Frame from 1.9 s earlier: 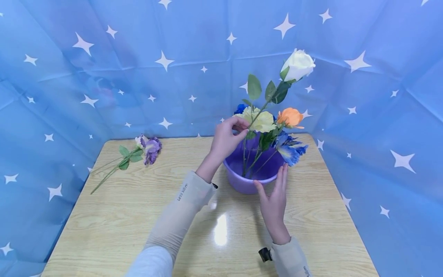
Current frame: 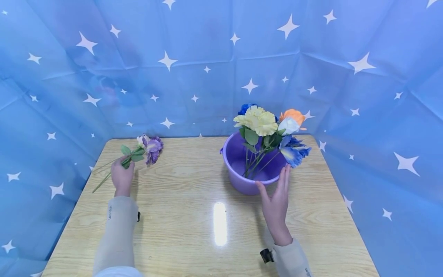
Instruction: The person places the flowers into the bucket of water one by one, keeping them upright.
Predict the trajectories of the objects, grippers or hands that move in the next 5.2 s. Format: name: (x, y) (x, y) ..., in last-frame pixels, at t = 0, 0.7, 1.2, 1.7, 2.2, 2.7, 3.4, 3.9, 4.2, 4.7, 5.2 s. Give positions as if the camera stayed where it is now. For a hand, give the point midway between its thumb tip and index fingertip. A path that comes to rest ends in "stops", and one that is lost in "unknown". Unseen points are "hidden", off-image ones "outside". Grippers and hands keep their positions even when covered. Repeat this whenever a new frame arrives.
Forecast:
purple iris flower: (154, 148) (159, 147) (168, 143) (174, 144) (174, 144) (176, 145) (183, 112) (203, 102) (219, 100) (243, 93) (271, 85)
pale pink rose: (141, 142) (144, 141) (152, 140) (157, 140) stops
left hand: (134, 160) (130, 178) (145, 177) (149, 172) (146, 166) (145, 168) (159, 149) (178, 143) (190, 140) (210, 137) (231, 133)

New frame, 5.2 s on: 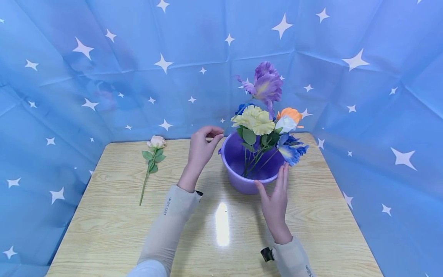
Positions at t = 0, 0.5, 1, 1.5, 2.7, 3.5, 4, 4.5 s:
purple iris flower: (266, 84) (285, 80) (285, 98) (266, 113) stops
left hand: (228, 133) (247, 135) (252, 148) (249, 153) (203, 141) (164, 149) (152, 160) (150, 171)

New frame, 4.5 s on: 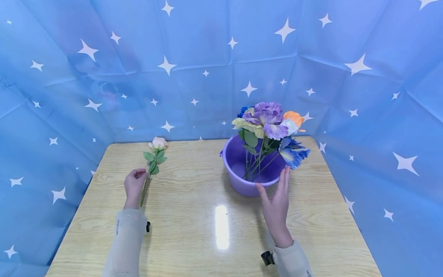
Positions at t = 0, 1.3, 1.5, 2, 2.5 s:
pale pink rose: (159, 144) (161, 139) (162, 132) (167, 111) (184, 82)
left hand: (151, 172) (157, 175) (159, 170) (170, 157) (191, 142)

